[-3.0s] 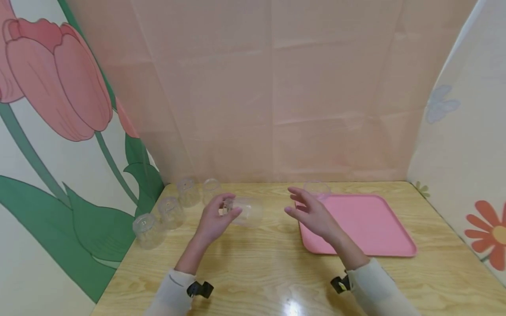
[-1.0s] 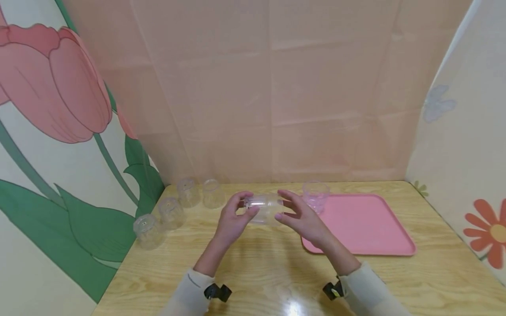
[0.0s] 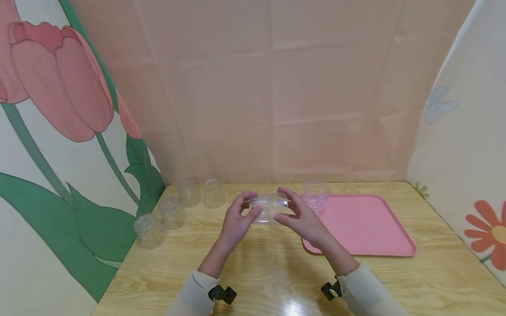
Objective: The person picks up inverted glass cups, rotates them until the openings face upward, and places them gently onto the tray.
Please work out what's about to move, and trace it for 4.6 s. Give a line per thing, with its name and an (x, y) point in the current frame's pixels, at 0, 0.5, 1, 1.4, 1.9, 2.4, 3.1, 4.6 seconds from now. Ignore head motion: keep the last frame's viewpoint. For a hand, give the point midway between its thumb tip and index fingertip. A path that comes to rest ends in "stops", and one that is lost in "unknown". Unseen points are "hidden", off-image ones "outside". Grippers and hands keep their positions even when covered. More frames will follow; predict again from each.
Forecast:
clear glass cup: (269, 209) (269, 209) (270, 208) (272, 209) (272, 209) (273, 210) (273, 210) (281, 213)

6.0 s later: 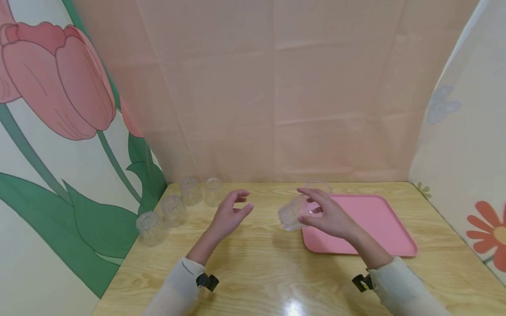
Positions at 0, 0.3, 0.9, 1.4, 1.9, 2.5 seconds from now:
clear glass cup: (295, 213) (297, 214) (303, 213) (310, 216) (318, 219) (325, 220)
left hand: (261, 199) (259, 199) (255, 198) (251, 197) (247, 198) (241, 196)
right hand: (308, 204) (309, 204) (314, 205) (318, 208) (323, 212) (331, 213)

